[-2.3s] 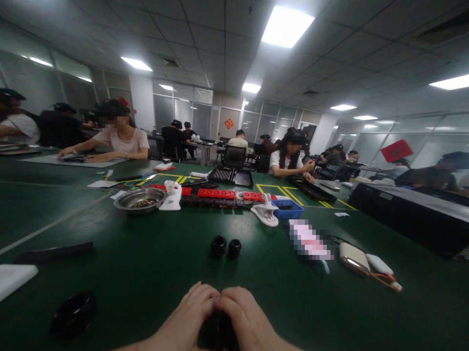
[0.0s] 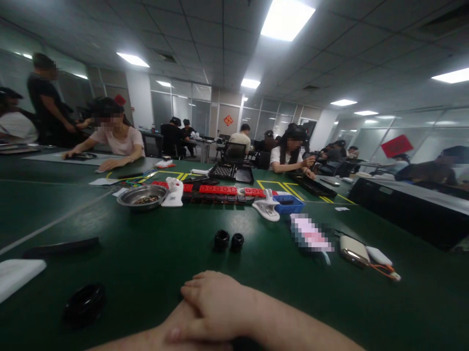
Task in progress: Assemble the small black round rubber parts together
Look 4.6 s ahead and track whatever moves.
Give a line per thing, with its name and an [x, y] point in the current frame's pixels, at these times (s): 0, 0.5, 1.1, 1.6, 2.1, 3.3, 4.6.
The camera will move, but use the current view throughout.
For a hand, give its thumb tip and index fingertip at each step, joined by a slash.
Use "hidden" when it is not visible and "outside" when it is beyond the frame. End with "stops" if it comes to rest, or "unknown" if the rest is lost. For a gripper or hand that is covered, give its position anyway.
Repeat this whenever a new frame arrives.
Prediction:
black round threaded fitting: [229, 322] [233, 323] [218, 323] [219, 320] [219, 317] [217, 324] [218, 320]
small black round cap: [236, 317] [238, 317] [227, 320] [228, 319] [228, 317] [226, 323] [229, 319]

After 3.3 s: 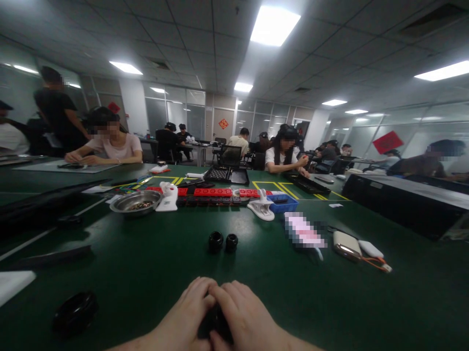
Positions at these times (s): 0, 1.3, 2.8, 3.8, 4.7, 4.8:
right hand: [215, 337]/[206, 298] [215, 334]/[211, 295] outside/[199, 316] [226, 348]/[205, 303] [226, 340]/[209, 308] [227, 343]/[211, 308]

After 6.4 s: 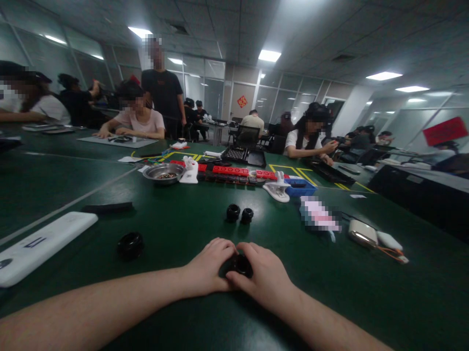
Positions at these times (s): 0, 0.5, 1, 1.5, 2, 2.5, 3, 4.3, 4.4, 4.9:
small black round cap: [242, 264] [242, 264] [241, 265] [247, 261] [259, 234] [250, 241] [239, 262] [242, 259] stops
right hand: [233, 273]/[235, 252] [238, 275]/[235, 249] [242, 277]/[232, 253] [242, 270]/[238, 238] [257, 235]/[257, 222] [253, 232]/[255, 230] [238, 274]/[227, 250] [230, 273]/[238, 235] stops

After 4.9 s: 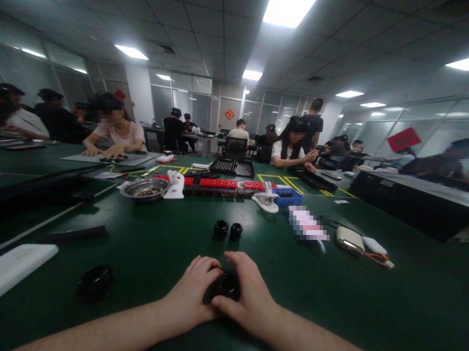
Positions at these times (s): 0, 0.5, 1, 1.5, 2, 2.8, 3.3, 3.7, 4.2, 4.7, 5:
right hand: [217, 301]/[223, 257] [220, 303]/[225, 258] [218, 304]/[223, 260] [221, 306]/[220, 264] [226, 308]/[218, 267] [232, 310]/[218, 269] [228, 309]/[218, 265] [231, 309]/[218, 266] [227, 309]/[219, 267] [224, 308]/[220, 263] [232, 313]/[215, 271]

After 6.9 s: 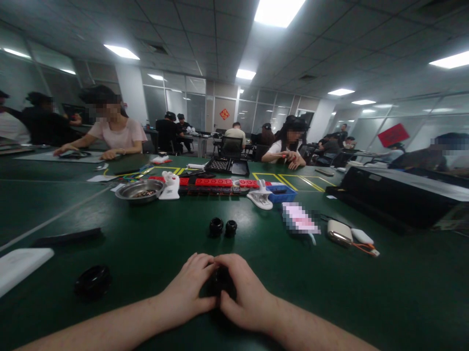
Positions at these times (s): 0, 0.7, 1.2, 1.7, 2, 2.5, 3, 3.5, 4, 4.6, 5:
right hand: [227, 296]/[213, 264] [219, 295]/[218, 253] [219, 291]/[218, 254] [218, 292]/[216, 257] [224, 299]/[212, 260] [223, 302]/[207, 264] [223, 294]/[211, 264] [221, 291]/[213, 263] [222, 293]/[212, 266] [224, 300]/[209, 265] [216, 294]/[214, 262]

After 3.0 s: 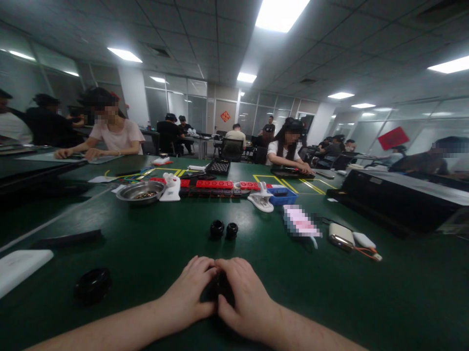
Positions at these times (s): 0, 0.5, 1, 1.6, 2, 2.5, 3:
black round threaded fitting: [213, 290] [215, 289] [214, 289] [213, 290] [216, 287] [198, 286] [136, 293]
small black round cap: [222, 285] [224, 284] [223, 284] [222, 286] [225, 282] [234, 255] [226, 265]
left hand: [216, 303]/[225, 279] [216, 303]/[226, 279] [216, 303]/[226, 279] [216, 303]/[225, 279] [218, 303]/[224, 278] [201, 300]/[202, 277] [129, 307]/[148, 281]
right hand: [224, 299]/[212, 268] [222, 296]/[214, 267] [223, 298]/[213, 270] [225, 305]/[210, 269] [217, 299]/[215, 265] [233, 257]/[238, 239] [225, 270]/[229, 247]

